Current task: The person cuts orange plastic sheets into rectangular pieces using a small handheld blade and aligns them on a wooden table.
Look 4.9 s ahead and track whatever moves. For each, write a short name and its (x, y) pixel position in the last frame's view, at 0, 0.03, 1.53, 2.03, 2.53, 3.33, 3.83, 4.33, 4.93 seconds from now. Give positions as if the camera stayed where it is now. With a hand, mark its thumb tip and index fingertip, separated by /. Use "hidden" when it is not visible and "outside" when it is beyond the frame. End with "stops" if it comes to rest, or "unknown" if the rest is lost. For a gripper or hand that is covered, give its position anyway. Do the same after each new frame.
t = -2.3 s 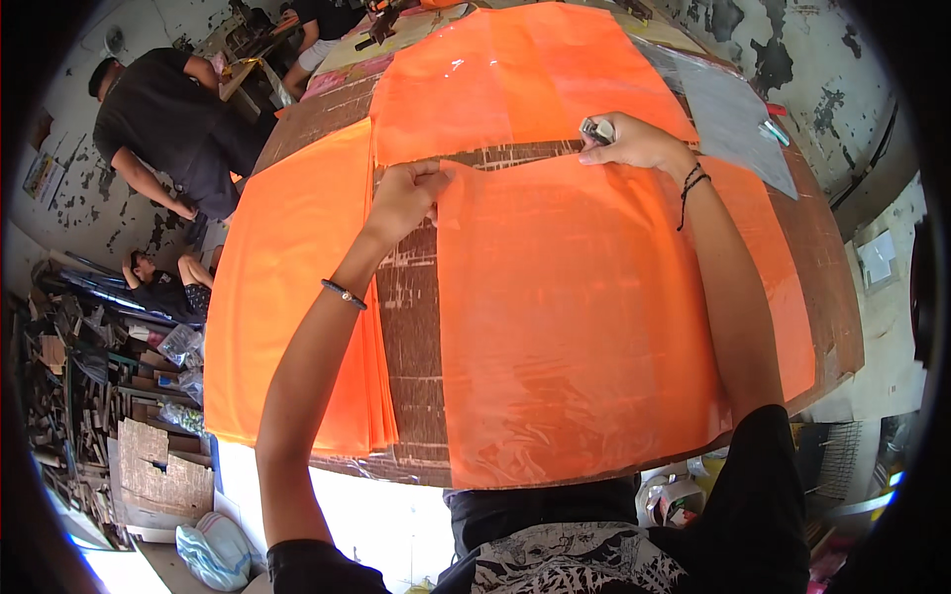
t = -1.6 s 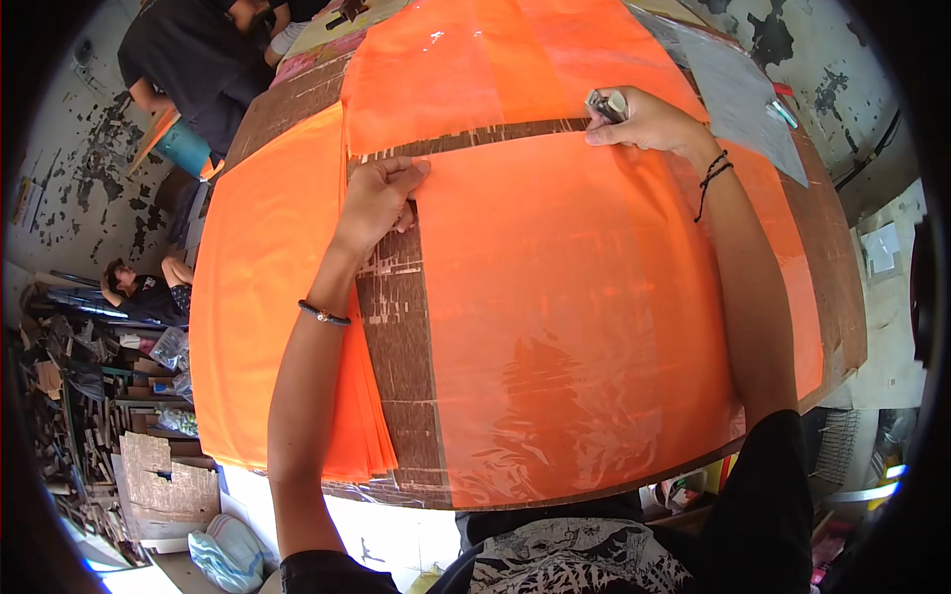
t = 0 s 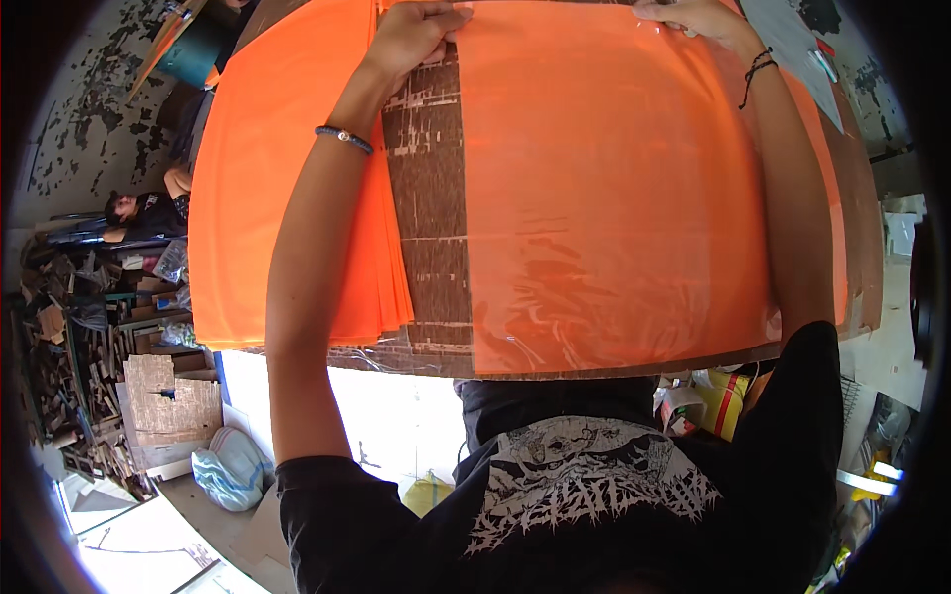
translucent orange plastic sheet: (624, 186) (624, 185) (618, 188) (625, 189) (627, 184) (630, 186) (625, 214) (651, 224) (640, 222)
small metal hand tool: (654, 3) (657, 0) hidden hidden outside outside (644, 1) (631, 7) (636, 10)
left hand: (472, 10)/(464, 30) (471, 8)/(463, 29) (467, 12)/(461, 31) (466, 3)/(466, 19) (466, 13)/(469, 21) (496, 168)/(474, 200) (516, 357)/(519, 359) (522, 389)/(530, 398) (525, 385)/(534, 380)
right hand: (634, 13)/(654, 9) (633, 12)/(654, 9) (634, 12)/(652, 12) (629, 11)/(653, 7) (637, 14)/(655, 8) (634, 11)/(655, 8) (625, 18)/(651, 13) (626, 43)/(643, 29) (625, 37)/(646, 25)

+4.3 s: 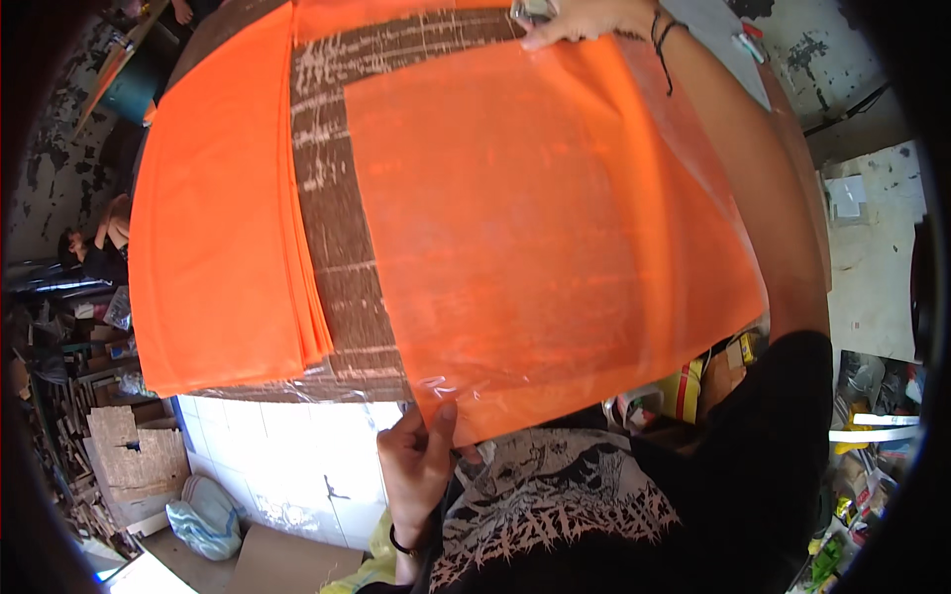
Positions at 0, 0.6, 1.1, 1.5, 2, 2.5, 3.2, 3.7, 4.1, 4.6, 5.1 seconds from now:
translucent orange plastic sheet: (557, 223) (547, 222) (548, 229) (540, 236) (553, 262) (569, 268) (557, 271) (552, 282) (543, 291) (537, 303) (537, 305)
small metal hand tool: (532, 12) (539, 15) (543, 14) (543, 11) (713, 384) (616, 421) (664, 387) (605, 420) (566, 434) stops
left hand: (449, 401)/(461, 409) (452, 396)/(464, 390) (452, 394)/(464, 385) (455, 393)/(464, 387) (517, 445)/(511, 389) (558, 405)/(560, 391) (565, 405)/(571, 384) (543, 414)/(546, 406) (501, 414)/(519, 408) (528, 413)/(541, 399) (539, 405)/(552, 402)
right hand: (527, 48)/(545, 33) (529, 42)/(550, 28) (530, 40)/(547, 28) (524, 36)/(545, 29) (764, 407)/(715, 329) (615, 420)/(602, 395) (641, 369)/(654, 353) (639, 397)/(597, 391) (586, 423)/(556, 402) (580, 415)/(556, 405) (575, 410)/(553, 395)

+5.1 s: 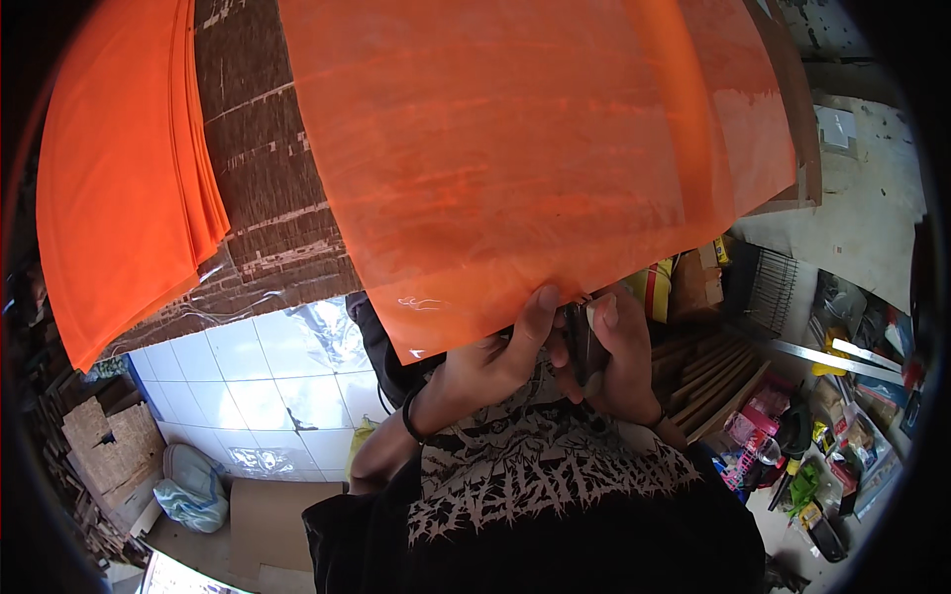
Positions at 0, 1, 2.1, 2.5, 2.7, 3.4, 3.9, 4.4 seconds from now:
translucent orange plastic sheet: (535, 148) (535, 129) (698, 78) (683, 29) outside (580, 94) (579, 101) (581, 117)
small metal hand tool: (581, 336) (646, 308) hidden hidden hidden (760, 278) (755, 274) (628, 324)
left hand: (545, 289)/(561, 285) (534, 300)/(546, 285) (596, 366)/(593, 316) (584, 346)/(597, 315) (624, 301)/(633, 293) (560, 277)/(591, 285) (544, 258)/(577, 268) (575, 263)/(592, 280)
right hand: (599, 294)/(560, 276) (693, 295)/(641, 254) unknown

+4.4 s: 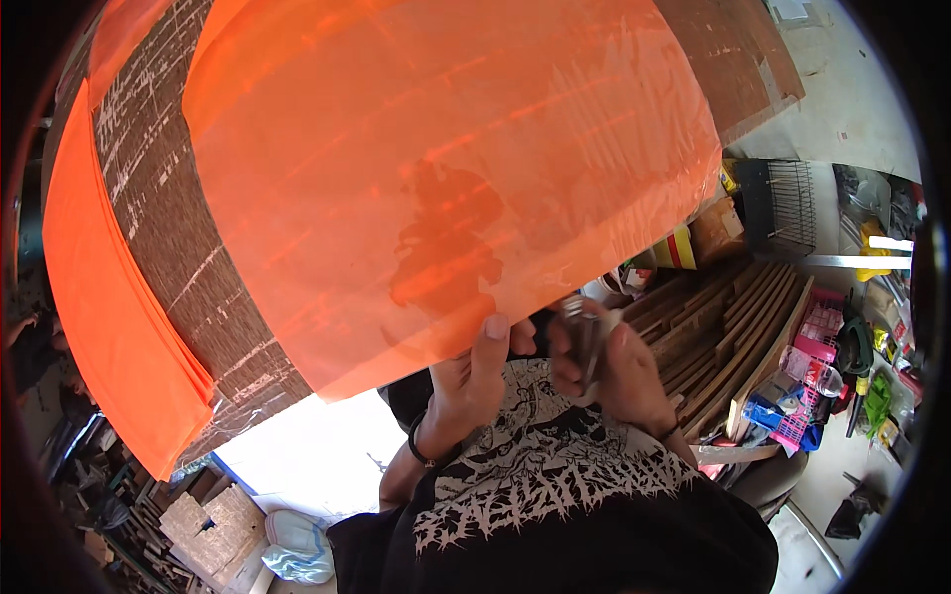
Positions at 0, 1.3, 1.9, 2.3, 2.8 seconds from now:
translucent orange plastic sheet: (446, 156) (436, 179) (439, 172) (430, 105) (450, 74)
small metal hand tool: (585, 337) (564, 349) (563, 339) (728, 238) (753, 181)
left hand: (486, 310)/(518, 314) (517, 311)/(544, 302) (519, 305)/(543, 304) (484, 344)/(513, 320) (234, 371)/(303, 325)
right hand: (631, 301)/(563, 292) (566, 303)/(543, 287) (590, 292)/(557, 268) (756, 187)/(733, 179) (733, 156)/(738, 153)

